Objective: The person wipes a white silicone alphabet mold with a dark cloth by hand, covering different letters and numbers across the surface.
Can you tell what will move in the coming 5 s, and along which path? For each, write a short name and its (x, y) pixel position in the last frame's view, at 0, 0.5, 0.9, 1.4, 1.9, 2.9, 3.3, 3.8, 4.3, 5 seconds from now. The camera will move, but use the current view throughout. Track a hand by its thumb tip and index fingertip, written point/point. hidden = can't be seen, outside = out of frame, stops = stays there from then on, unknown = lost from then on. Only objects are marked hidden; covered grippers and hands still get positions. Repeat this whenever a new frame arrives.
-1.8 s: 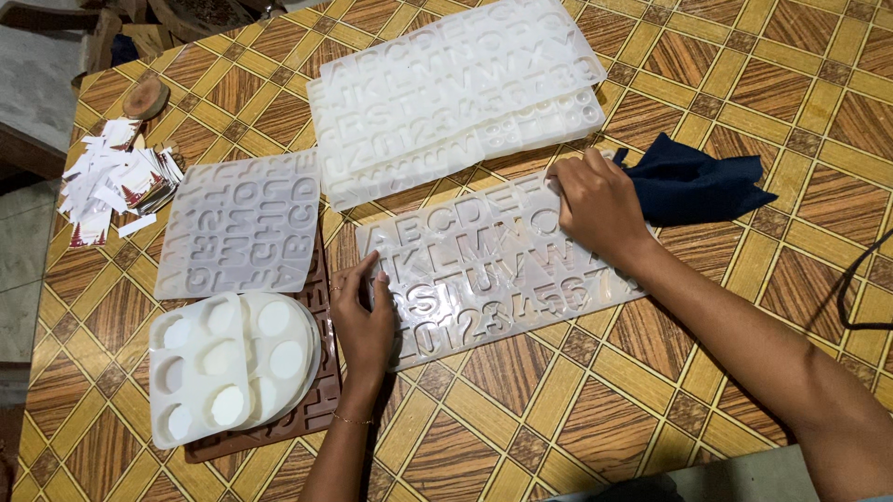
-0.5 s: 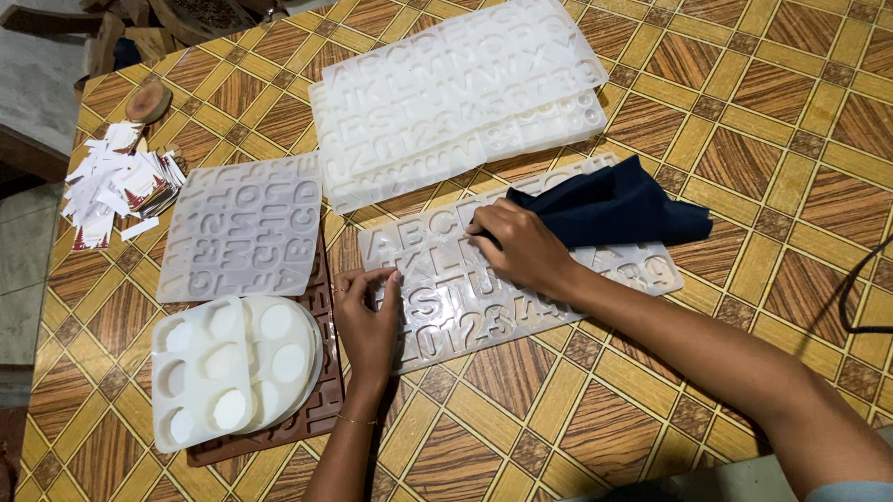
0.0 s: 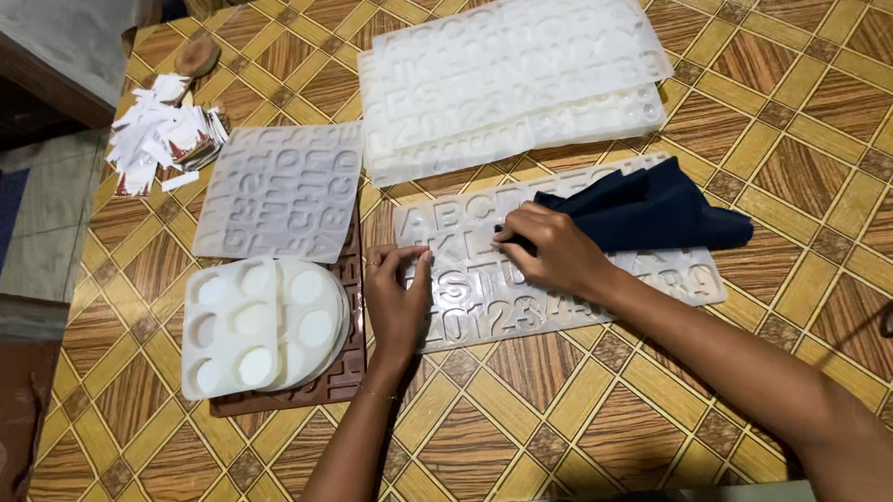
dark blue cloth: (639, 211) (622, 222) (606, 225) (599, 229) (600, 228) (598, 227) (598, 227) (600, 227) (621, 207) (621, 204)
right hand: (499, 245)/(503, 243) (483, 290)/(486, 290) (483, 312)/(488, 312) (483, 342)/(489, 339) (482, 351)/(487, 344) (480, 347)/(479, 340) (482, 347)/(481, 337) (478, 337)/(478, 331) (514, 259)/(512, 245) (495, 206)/(487, 200)

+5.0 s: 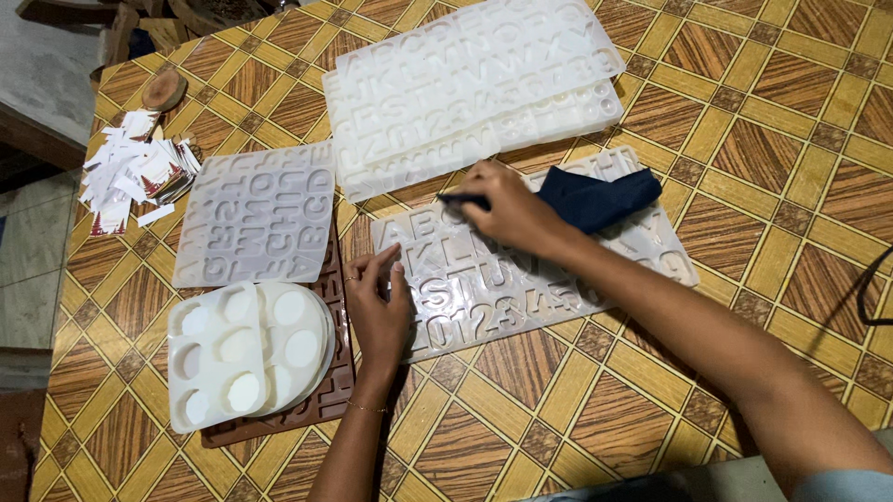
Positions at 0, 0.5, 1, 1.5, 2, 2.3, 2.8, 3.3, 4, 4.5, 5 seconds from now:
dark blue cloth: (586, 199) (580, 214) (597, 207) (592, 210) (589, 217) (585, 221) (593, 222) (592, 229) (597, 235) (611, 225) (610, 224)
right hand: (466, 212)/(459, 206) (471, 230)/(458, 225) (493, 227)/(472, 225) (480, 216)/(479, 220) (470, 229)/(471, 237) (460, 220)/(451, 225) (477, 221)/(471, 207) (491, 231)/(490, 232) (493, 253)/(491, 257) (495, 253)/(494, 265) (507, 239)/(482, 242)

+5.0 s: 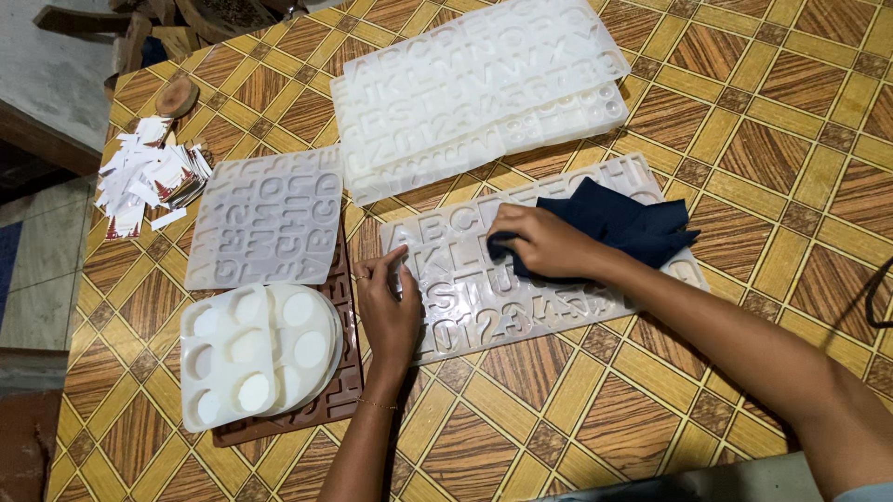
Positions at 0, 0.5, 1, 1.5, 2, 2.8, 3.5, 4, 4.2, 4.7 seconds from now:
dark blue cloth: (614, 226) (625, 224) (626, 234) (618, 250) (623, 252) (621, 255) (616, 257) (626, 251) (613, 227) (611, 244)
right hand: (512, 241)/(487, 244) (549, 256)/(523, 243) (543, 260)/(529, 253) (541, 287)/(532, 293) (529, 299)/(525, 293) (514, 304)/(498, 284) (544, 303)/(526, 305) (565, 239)/(535, 214) (633, 153)/(601, 117) (582, 223)/(549, 201)

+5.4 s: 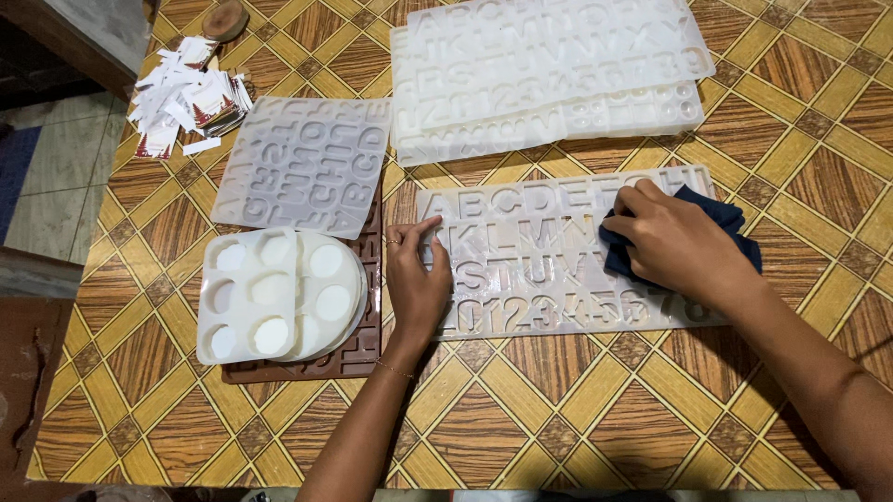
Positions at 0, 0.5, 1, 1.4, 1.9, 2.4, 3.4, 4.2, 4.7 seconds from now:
dark blue cloth: (681, 237) (673, 247) (683, 255) (663, 257) (700, 255) (705, 268) (735, 250) (709, 275) (718, 275)
right hand: (639, 242)/(618, 232) (647, 257)/(608, 235) (658, 258)/(620, 243) (690, 244)/(683, 234) (660, 241)/(635, 219) (614, 307)/(605, 297) (776, 166)/(774, 136) (713, 211)/(698, 192) (712, 203)/(706, 186)

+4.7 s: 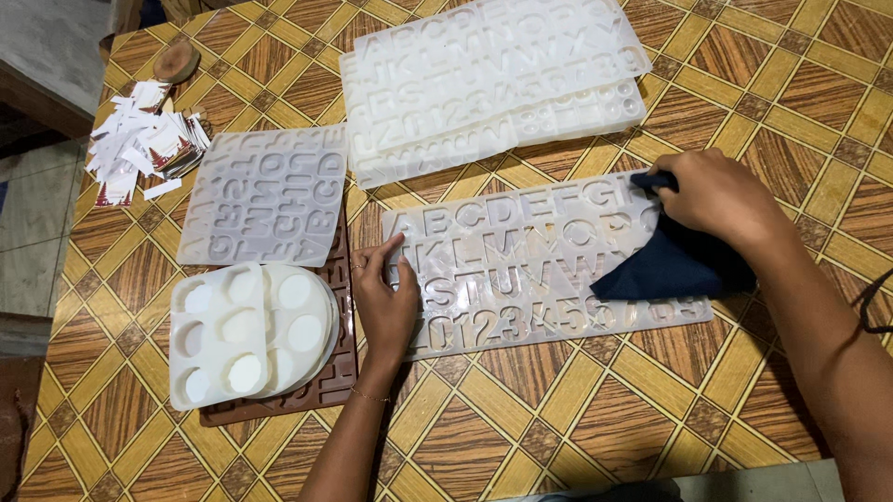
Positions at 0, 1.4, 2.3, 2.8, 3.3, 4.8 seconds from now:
dark blue cloth: (675, 262) (730, 198) (753, 220) (755, 223) (758, 223) (749, 242)
right hand: (660, 194)/(653, 177) (809, 135)/(774, 89) (676, 247)/(649, 210) (668, 251)/(645, 214) (682, 257)/(661, 235) (645, 285)/(641, 264)

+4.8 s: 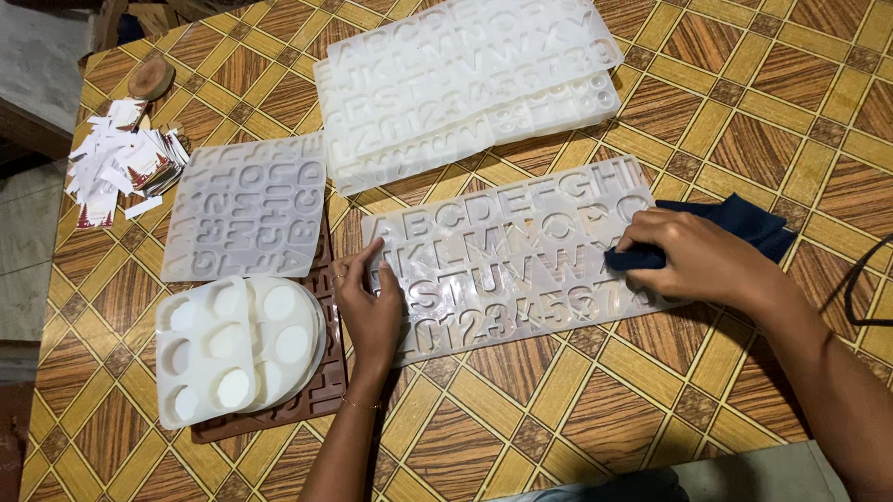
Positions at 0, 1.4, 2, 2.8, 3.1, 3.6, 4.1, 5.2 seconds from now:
dark blue cloth: (726, 229) (726, 236) (722, 241) (714, 246) (711, 250) (702, 253) (688, 255) (699, 247)
right hand: (627, 277)/(622, 256) (607, 276)/(610, 263) (600, 280)/(606, 277) (595, 275)/(603, 273) (589, 271)/(593, 271) (584, 270)/(572, 262) (578, 305)/(556, 308) (627, 353)/(611, 355)

